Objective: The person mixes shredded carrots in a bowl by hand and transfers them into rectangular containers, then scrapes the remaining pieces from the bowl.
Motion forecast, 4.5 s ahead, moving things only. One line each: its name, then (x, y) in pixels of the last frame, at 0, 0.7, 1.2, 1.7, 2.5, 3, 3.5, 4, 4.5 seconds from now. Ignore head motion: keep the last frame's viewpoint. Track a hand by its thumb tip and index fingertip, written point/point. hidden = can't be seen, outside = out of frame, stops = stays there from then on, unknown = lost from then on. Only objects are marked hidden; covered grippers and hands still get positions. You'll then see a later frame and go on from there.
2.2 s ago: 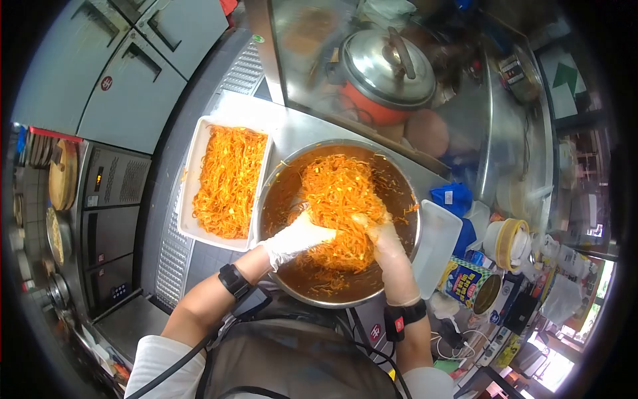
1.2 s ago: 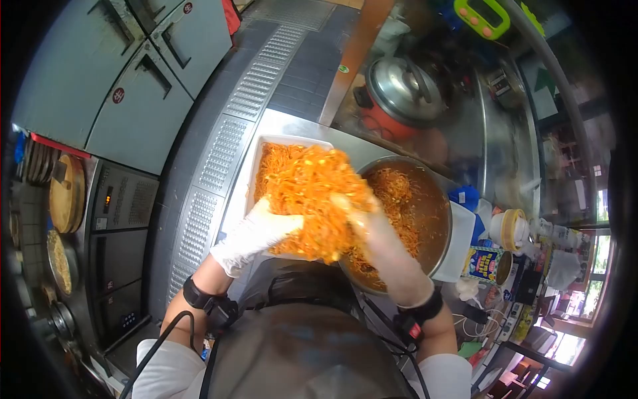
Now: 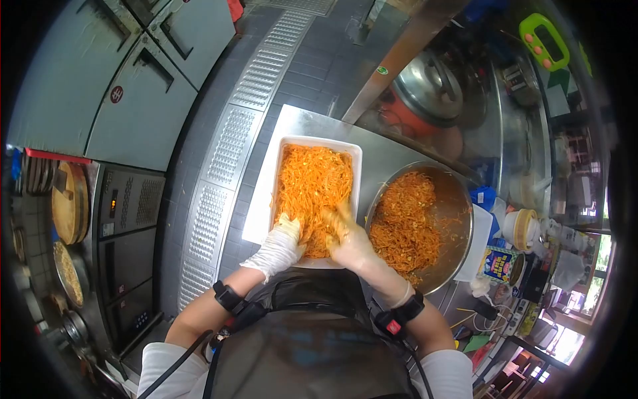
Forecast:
bunch of shredded carrots: (314, 212) (318, 204) (315, 204) (318, 189) (325, 208) (320, 206) stops
bunch of shredded carrots: hidden hidden hidden hidden hidden (420, 197) (438, 196) (499, 226) (502, 248)
left hand: (303, 243)/(300, 220) (310, 184)/(313, 162) (293, 238)/(306, 227) (316, 222)/(317, 215) (336, 181)/(352, 169) (410, 223)/(415, 206) (429, 195)/(424, 191) (505, 235)/(492, 220) (507, 247)/(500, 239)
right hand: (329, 237)/(324, 208) (333, 200)/(328, 184) (326, 256)/(322, 248) (333, 207)/(330, 200) (329, 265)/(317, 257) (435, 212)/(439, 195) (446, 208)/(433, 188) (493, 239)/(488, 215) (496, 258)/(496, 240)

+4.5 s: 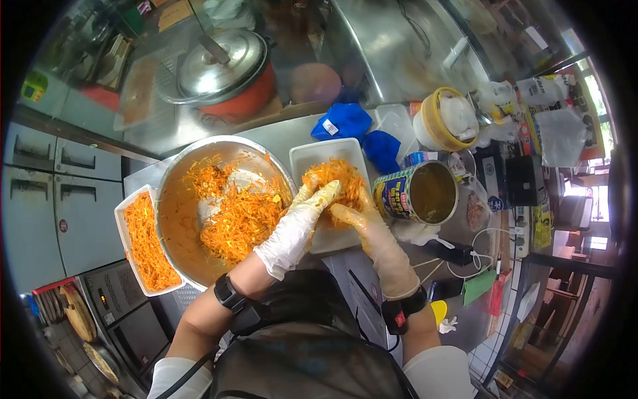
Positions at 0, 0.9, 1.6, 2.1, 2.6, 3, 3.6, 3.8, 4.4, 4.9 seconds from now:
bunch of shredded carrots: (334, 188) (324, 188) (319, 184) stops
bunch of shredded carrots: (242, 221) (242, 221) (229, 225) (230, 204) (215, 212) (211, 218) (229, 210) (219, 214) (206, 211) (215, 211)
left hand: (330, 185)/(332, 174) (216, 211)/(218, 199) (203, 214)/(216, 206) (224, 219)/(222, 213) (194, 226)/(192, 213) (189, 234)/(186, 219) (202, 226)/(202, 219) (189, 231)/(187, 220) (203, 239)/(199, 229) (196, 235)/(200, 233)
right hand: (332, 209)/(343, 176) (333, 218)/(334, 207) (214, 218)/(230, 198) (242, 216)/(261, 190) (217, 206)/(225, 201) (220, 208)/(213, 204) (250, 234)/(253, 215) (236, 226)/(237, 214) (214, 228)/(216, 222) (225, 216)/(228, 206)

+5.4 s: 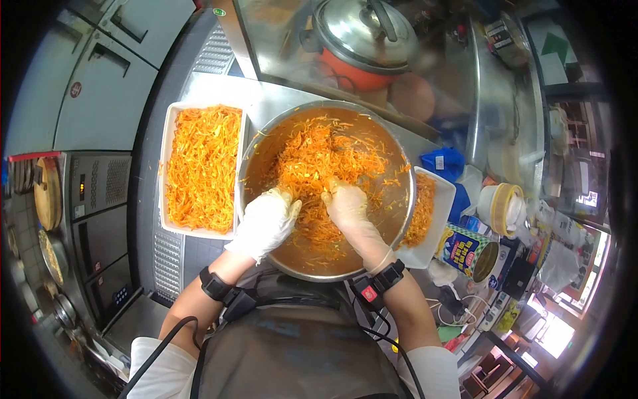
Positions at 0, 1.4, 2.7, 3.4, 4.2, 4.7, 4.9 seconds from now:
bunch of shredded carrots: (317, 180) (320, 184) (319, 181) (314, 185) (305, 183) (306, 216) (312, 208)
left hand: (297, 204)/(285, 207) (310, 155)/(307, 153) (304, 238)/(288, 207) (291, 208)/(287, 182) (291, 247)/(289, 238) (290, 160)/(292, 140) (307, 163)/(310, 152)
right hand: (325, 195)/(331, 189) (327, 156)/(331, 142) (331, 224)/(331, 208) (331, 149)/(332, 141) (299, 199)/(291, 194) (304, 181)/(304, 172) (317, 162)/(319, 151)

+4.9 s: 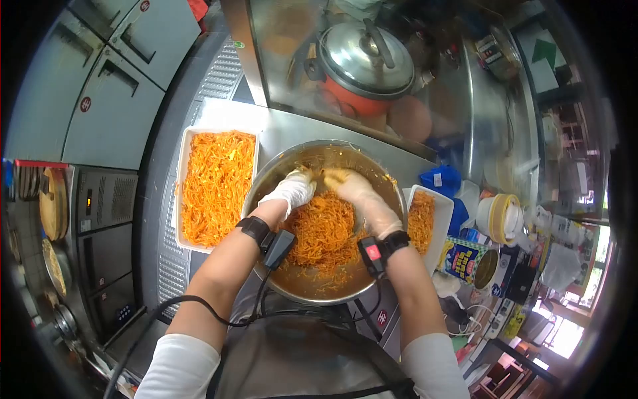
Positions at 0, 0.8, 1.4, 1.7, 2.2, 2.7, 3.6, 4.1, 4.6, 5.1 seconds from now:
bunch of shredded carrots: (321, 227) (316, 227) (441, 241) (427, 245) (414, 229) (418, 229) stops
small clump of carrot scraps: hidden hidden (322, 200) (322, 200) (322, 200) (322, 200) (322, 200) (312, 223) (313, 245) (309, 260)
left hand: (315, 185)/(317, 175) (324, 208)/(329, 206) (478, 247)/(474, 225) (461, 235)/(454, 231) (450, 228)/(440, 226) (444, 217)/(438, 216) (428, 225)/(427, 229) (312, 202)/(310, 198) (299, 205)/(301, 198) (303, 240)/(301, 243)
right hand: (325, 184)/(326, 174) (344, 226)/(331, 211) (489, 252)/(478, 234) (467, 240)/(456, 230) (415, 244)/(416, 230) (419, 256)/(418, 254) (440, 247)/(439, 240) (321, 187)/(321, 180) (339, 217)/(345, 204) (326, 248)/(319, 247)

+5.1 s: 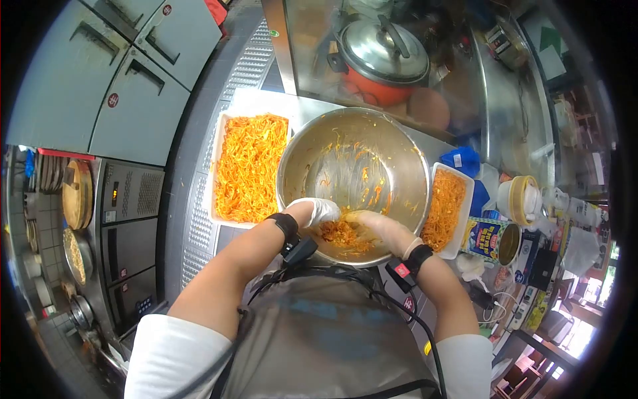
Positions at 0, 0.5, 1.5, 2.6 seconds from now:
small clump of carrot scraps: (339, 233) (345, 230) (482, 222) hidden
left hand: (332, 218)/(330, 222) (329, 216)/(330, 218) (482, 206)/(478, 203) (332, 173)/(356, 182)
right hand: (355, 217)/(348, 220) (360, 221)/(345, 218) (478, 221)/(480, 205) (344, 206)/(341, 189)

